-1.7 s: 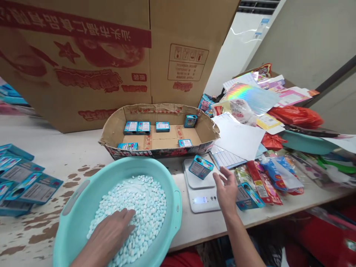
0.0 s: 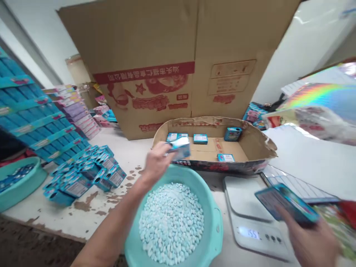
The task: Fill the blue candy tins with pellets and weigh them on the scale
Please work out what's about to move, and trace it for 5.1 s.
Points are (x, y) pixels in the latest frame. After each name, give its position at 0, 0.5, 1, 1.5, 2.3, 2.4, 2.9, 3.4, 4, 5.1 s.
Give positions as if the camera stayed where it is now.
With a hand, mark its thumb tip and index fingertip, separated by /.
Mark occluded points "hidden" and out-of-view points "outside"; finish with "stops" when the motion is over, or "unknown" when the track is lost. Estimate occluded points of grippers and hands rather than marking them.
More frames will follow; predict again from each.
blue candy tin: (179, 148) (129, 174) stops
blue candy tin: hidden (254, 190) (253, 191) (255, 191) (187, 213) (186, 212) (183, 212) (254, 197) (251, 190) (251, 189)
left hand: (175, 151)/(173, 153) (128, 174)/(124, 178) (157, 197)/(155, 193) (174, 236)/(173, 240) (169, 175)/(168, 188) (170, 176)/(169, 190) (167, 173)/(166, 191) (165, 212)/(168, 207) (167, 214)/(170, 209) (168, 217)/(170, 212)

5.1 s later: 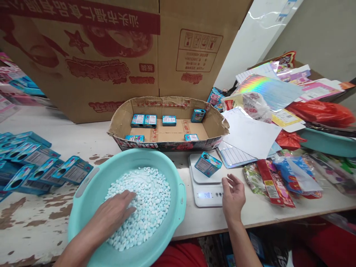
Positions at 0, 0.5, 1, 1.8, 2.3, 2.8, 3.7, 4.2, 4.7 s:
blue candy tin: (208, 164) (207, 165) (159, 180) (127, 199) (30, 201) stops
blue candy tin: (191, 138) (191, 138) (191, 138) (191, 138) (191, 138) (191, 138) (186, 138) (186, 125) (158, 172)
left hand: (132, 206)/(135, 200) (129, 237)/(136, 232) (123, 199)/(128, 200) (117, 207)/(123, 187) (29, 199)/(20, 197) (135, 193)/(136, 182) (126, 203)/(130, 198) (131, 203)/(134, 199) (172, 195)/(172, 189)
right hand: (224, 178)/(230, 175) (204, 167)/(209, 166) (160, 186)/(162, 178) (141, 202)/(143, 187) (153, 166)/(156, 160) (127, 138)/(130, 133) (187, 114)/(189, 114) (181, 121)/(188, 115) (158, 171)/(163, 165)

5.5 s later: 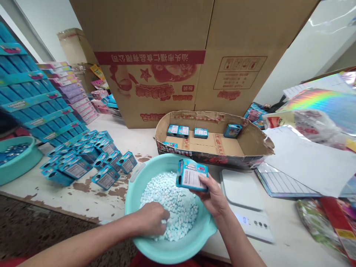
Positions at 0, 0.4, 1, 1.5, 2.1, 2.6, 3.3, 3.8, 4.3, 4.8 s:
blue candy tin: (192, 176) (178, 192) (178, 200) (178, 202) (178, 201) (180, 198) (182, 197) (178, 202) (177, 203) (185, 195)
left hand: (163, 226)/(162, 227) (165, 182)/(161, 186) (163, 166)/(160, 172) (168, 169)/(167, 175) (174, 173)/(175, 181) (163, 198)/(163, 191) (173, 213)/(171, 216) (168, 169)/(168, 175) (169, 171)/(170, 170) (164, 184)/(166, 183)
right hand: (199, 175)/(198, 170) (182, 198)/(187, 182) (175, 207)/(178, 200) (176, 207)/(176, 199) (174, 207)/(176, 197) (177, 203)/(180, 196) (179, 201)/(183, 194) (176, 209)/(177, 200) (176, 209)/(176, 200) (180, 199)/(183, 192)

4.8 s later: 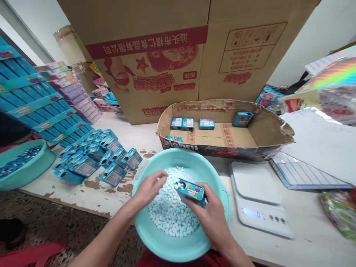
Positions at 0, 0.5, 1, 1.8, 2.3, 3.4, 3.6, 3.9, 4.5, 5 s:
blue candy tin: (191, 191) (191, 193) (190, 193) (187, 200) (183, 199) (251, 169) (256, 170) (262, 173) stops
left hand: (169, 180)/(171, 179) (186, 241)/(185, 230) (177, 203)/(171, 209) (170, 163)/(170, 173) (175, 163)/(173, 176) (168, 174)/(162, 186) (168, 175)/(162, 186) (172, 179)/(162, 185) (173, 179)/(165, 186) (174, 180)/(167, 187)
right hand: (186, 196)/(189, 188) (186, 195)/(191, 189) (186, 197)/(190, 190) (182, 204)/(185, 196) (180, 204)/(181, 196) (246, 165)/(255, 163) (254, 169)/(263, 168) (261, 171)/(275, 168) (191, 211)/(192, 201) (186, 209)/(189, 199)

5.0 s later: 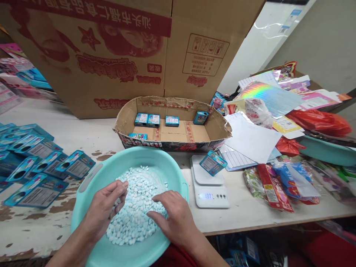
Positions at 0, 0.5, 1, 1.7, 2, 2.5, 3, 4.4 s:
blue candy tin: (213, 163) (213, 163) (186, 173) (147, 198) (148, 198) (148, 197) (152, 194) (215, 161)
left hand: (132, 185)/(124, 194) (122, 178)/(122, 190) (118, 171)/(122, 177) (129, 167)/(132, 181) (133, 169)/(137, 182) (130, 170)/(133, 184) (130, 204)/(135, 195) (132, 209)/(138, 198)
right hand: (147, 214)/(151, 202) (209, 161)/(231, 157) (180, 174)/(190, 165) (139, 204)/(146, 192) (140, 204)/(146, 191) (141, 204)/(147, 192) (143, 200)/(152, 188) (150, 228)/(151, 215)

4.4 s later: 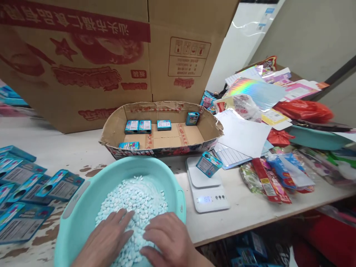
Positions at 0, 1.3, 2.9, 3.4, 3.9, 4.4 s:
blue candy tin: (209, 164) (210, 167) hidden hidden hidden (27, 229)
blue candy tin: (129, 146) (129, 146) (129, 146) (135, 143) (130, 147) (150, 207)
left hand: (128, 227)/(134, 213) (131, 233)/(137, 216) (129, 144)/(136, 136) (143, 140)/(135, 142) (129, 153)/(124, 138) (152, 192)/(159, 195)
right hand: (144, 251)/(145, 235) (198, 164)/(209, 166) (136, 207)/(135, 199) unknown

